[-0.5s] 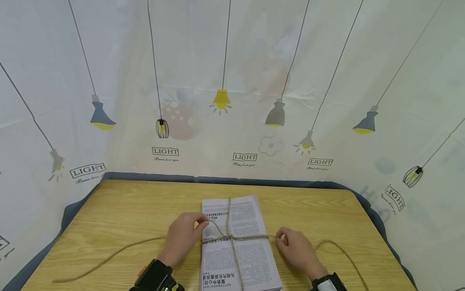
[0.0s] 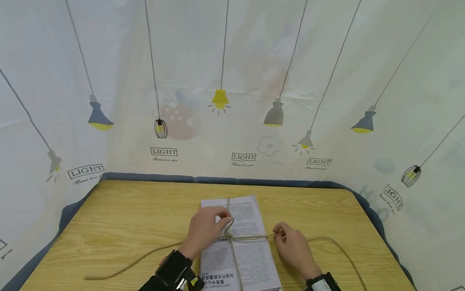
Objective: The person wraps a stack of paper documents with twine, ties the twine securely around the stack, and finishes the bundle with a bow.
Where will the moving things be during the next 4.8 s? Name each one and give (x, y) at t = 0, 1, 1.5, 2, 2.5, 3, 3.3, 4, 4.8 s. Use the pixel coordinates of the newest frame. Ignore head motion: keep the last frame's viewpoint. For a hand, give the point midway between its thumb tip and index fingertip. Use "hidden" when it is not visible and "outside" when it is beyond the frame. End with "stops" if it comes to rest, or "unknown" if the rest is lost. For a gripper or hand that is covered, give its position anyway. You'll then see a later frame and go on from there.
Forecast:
left hand: (232, 215) (234, 214) (235, 216) (237, 213) (235, 210) (232, 209) (231, 209) (231, 210) (220, 217)
right hand: (273, 228) (271, 226) (273, 224) (270, 221) (252, 212) (226, 224) (224, 229) (228, 221) (236, 215)

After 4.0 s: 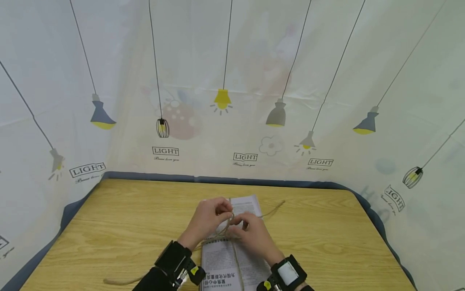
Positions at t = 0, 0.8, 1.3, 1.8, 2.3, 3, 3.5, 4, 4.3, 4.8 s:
left hand: (233, 209) (222, 216) (213, 221) (204, 232) (211, 251) (220, 243) (216, 253) (231, 257) (230, 225) (231, 212)
right hand: (230, 221) (238, 215) (241, 215) (243, 215) (241, 214) (242, 214) (242, 214) (239, 213) (238, 214) (235, 223)

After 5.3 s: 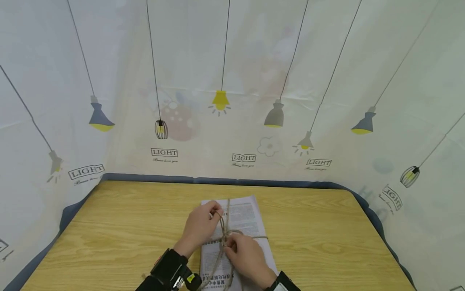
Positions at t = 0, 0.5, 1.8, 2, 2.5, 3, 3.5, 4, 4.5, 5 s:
left hand: (224, 208) (216, 208) (216, 211) (217, 210) (220, 211) (223, 220) (226, 231) (231, 251) (221, 221) (230, 224)
right hand: (226, 244) (239, 244) (237, 225) (235, 226) (233, 228) (234, 226) stops

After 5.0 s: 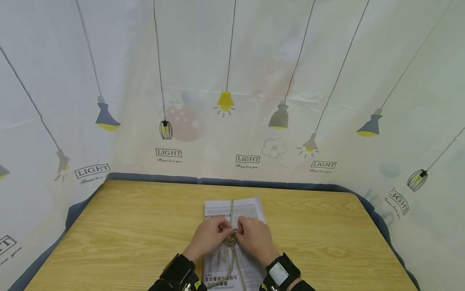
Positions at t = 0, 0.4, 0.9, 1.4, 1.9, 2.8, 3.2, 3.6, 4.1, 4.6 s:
left hand: (233, 225) (235, 226) (232, 226) (232, 225) (230, 226) (217, 227) (206, 225) (198, 224) (194, 224) (187, 224)
right hand: (239, 227) (239, 227) (239, 226) (225, 249) (230, 250) (252, 231) (259, 230) (262, 226) (259, 226) (263, 228)

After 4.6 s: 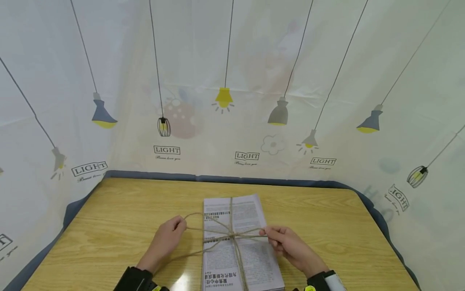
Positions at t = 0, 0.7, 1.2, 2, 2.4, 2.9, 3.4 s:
left hand: (186, 222) (183, 223) (181, 223) (179, 226) (177, 226) (178, 223) (183, 221)
right hand: (263, 226) (272, 224) (279, 225) (282, 225) (283, 228) (280, 223) (278, 224)

